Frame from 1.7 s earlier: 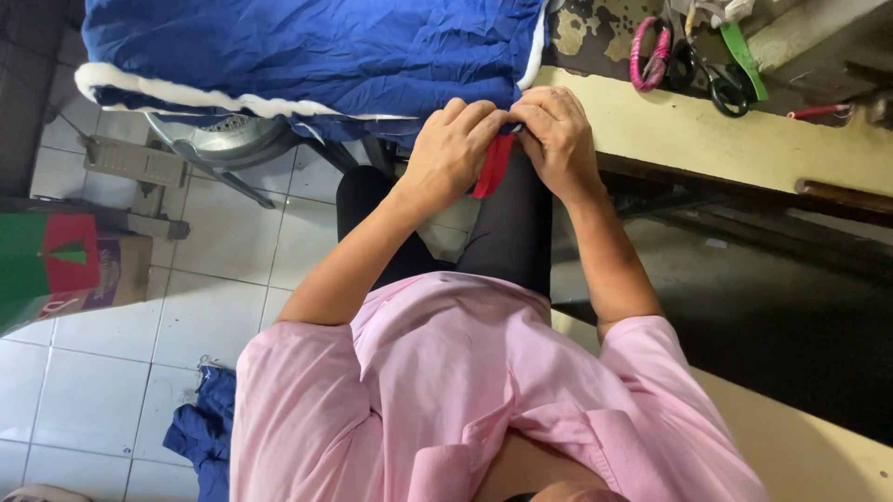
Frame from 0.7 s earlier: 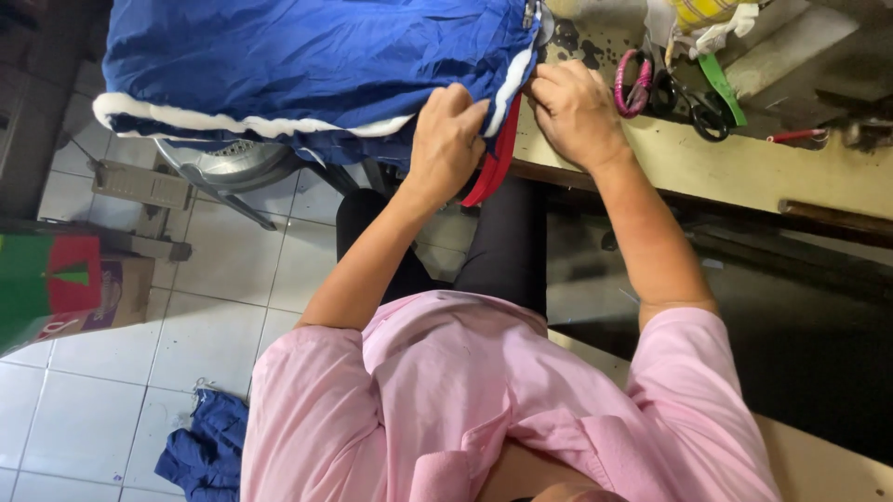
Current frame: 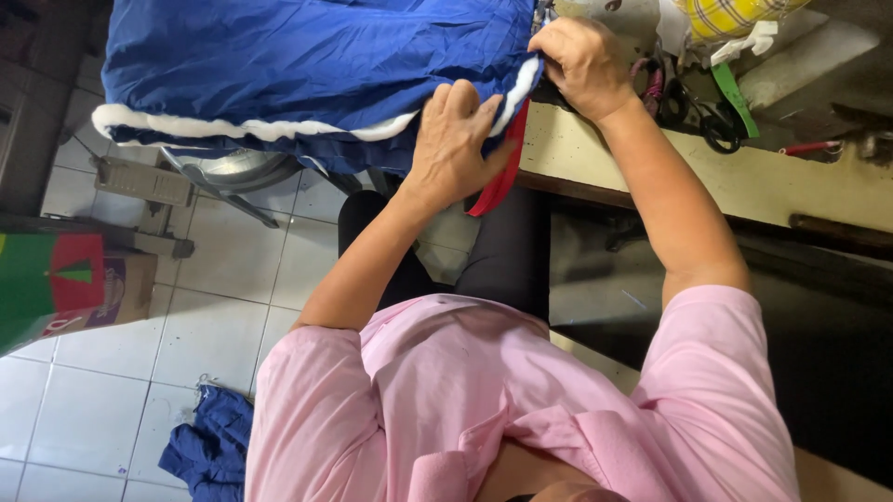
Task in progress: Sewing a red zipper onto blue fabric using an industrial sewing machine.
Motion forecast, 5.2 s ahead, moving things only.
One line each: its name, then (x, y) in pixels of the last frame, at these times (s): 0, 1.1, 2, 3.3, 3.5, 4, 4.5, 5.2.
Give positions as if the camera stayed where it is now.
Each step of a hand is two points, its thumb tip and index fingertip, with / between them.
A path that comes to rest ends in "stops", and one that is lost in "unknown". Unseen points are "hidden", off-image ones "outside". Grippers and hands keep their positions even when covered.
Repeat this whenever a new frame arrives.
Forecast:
left hand: (504, 145)/(497, 104) (504, 143)/(502, 153) (510, 135)/(511, 142) (521, 63)/(510, 59) (519, 61)/(509, 58) (525, 47)/(512, 42) (524, 88)/(517, 79) (517, 71)/(518, 50)
right hand: (543, 47)/(533, 50) (549, 59)/(522, 60) (553, 60)/(522, 46) (549, 80)/(528, 56) (551, 83)/(527, 57) (552, 75)/(533, 41) (548, 68)/(531, 56) (553, 67)/(534, 44)

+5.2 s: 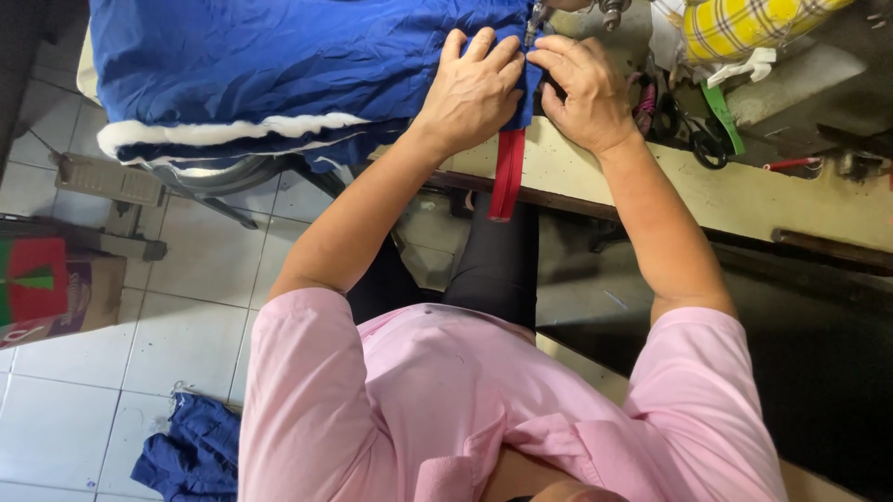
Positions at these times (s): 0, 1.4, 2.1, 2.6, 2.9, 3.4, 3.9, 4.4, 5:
left hand: (513, 84)/(514, 63) (516, 123)/(518, 115) (513, 108)/(515, 90) (516, 100)/(515, 74) (514, 93)/(515, 66) (516, 91)/(517, 59) (508, 84)/(507, 77) (522, 88)/(516, 67) (526, 96)/(515, 50)
right hand: (549, 81)/(530, 57) (542, 78)/(524, 65) (553, 87)/(522, 64) (554, 86)/(524, 66) (554, 93)/(525, 73) (550, 95)/(524, 74) (554, 91)/(527, 67) (549, 93)/(529, 65) (545, 93)/(534, 52)

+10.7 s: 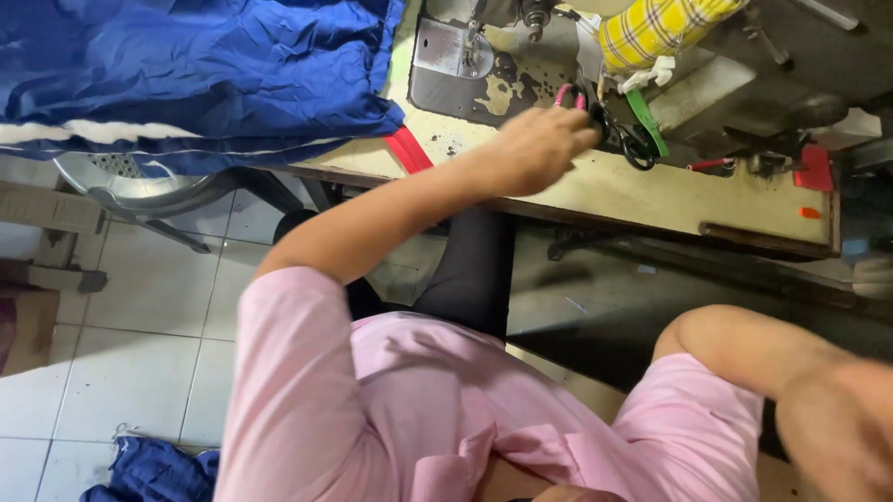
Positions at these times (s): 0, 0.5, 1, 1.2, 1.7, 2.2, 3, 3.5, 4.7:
blue padded fabric with red zipper: (195, 77) (195, 77) (195, 77) (195, 77) (195, 77) (195, 77) (195, 77) (195, 77) (232, 116)
scissors with pink and black handles: (582, 98) (559, 91) (506, 78) (418, 73) (286, 145) (304, 137) (490, 149) (443, 188) (443, 188)
left hand: (562, 162)/(582, 140) (549, 107)/(550, 94) (500, 92)/(508, 88) (405, 75)/(437, 64) (257, 166)/(275, 132) (278, 170)/(294, 128) (465, 168)/(468, 152) (383, 155)/(398, 133) (286, 190)/(291, 190)

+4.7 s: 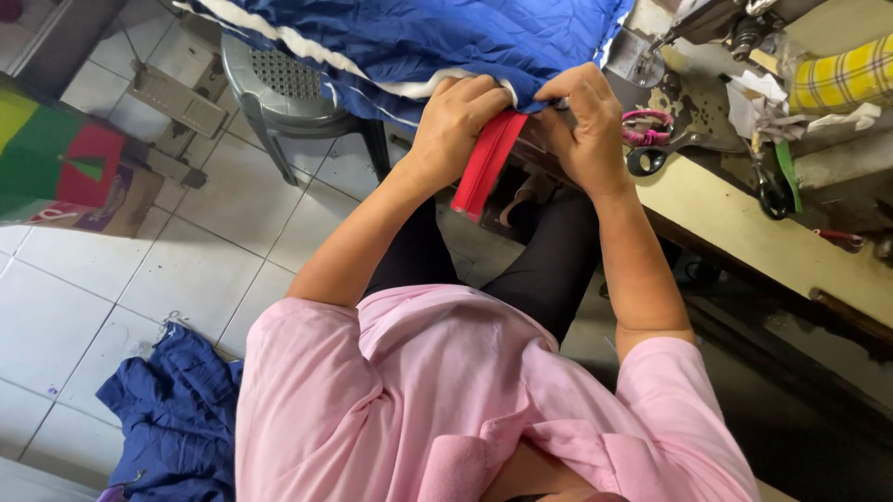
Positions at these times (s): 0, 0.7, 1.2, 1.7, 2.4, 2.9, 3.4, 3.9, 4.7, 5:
blue padded fabric with red zipper: (426, 49) (393, 2) outside outside (317, 3) (486, 163) (483, 63) (466, 75) (484, 114) (484, 125)
left hand: (501, 112)/(505, 114) (526, 19)/outside unknown
right hand: (534, 103)/(535, 96) (544, 12)/outside outside (577, 5)/outside (657, 24)/(664, 10) outside (677, 99)/(687, 94) (659, 107)/(674, 98) (623, 142)/(662, 104) (638, 144)/(663, 107)

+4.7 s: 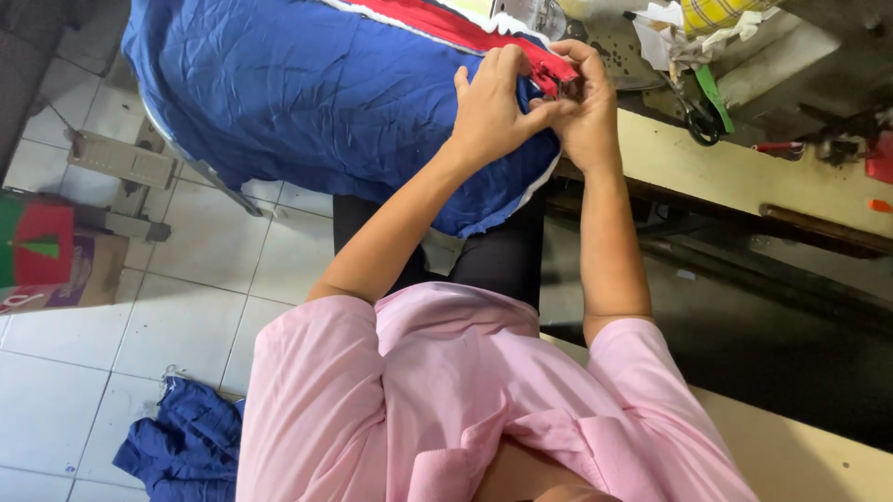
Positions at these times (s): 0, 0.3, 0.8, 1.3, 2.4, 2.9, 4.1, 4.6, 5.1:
blue padded fabric with red zipper: (349, 105) (351, 108) (349, 101) (340, 98) (334, 91) (332, 92) (326, 96) (319, 94) (317, 90)
left hand: (570, 104)/(530, 77) (541, 88)/(530, 90) (534, 94)/(536, 75) (529, 100)/(532, 99) (534, 110)/(530, 106) (530, 112)/(526, 112) (514, 70)/(518, 67) (516, 71)/(515, 64) (508, 62)/(521, 62)
right hand: (530, 99)/(552, 52) (541, 98)/(553, 54) (548, 116)/(547, 106) (541, 93)/(544, 90) (541, 83)/(549, 74) (531, 79)/(557, 106) (519, 75)/(527, 69) (514, 86)/(515, 73) (508, 83)/(509, 60)

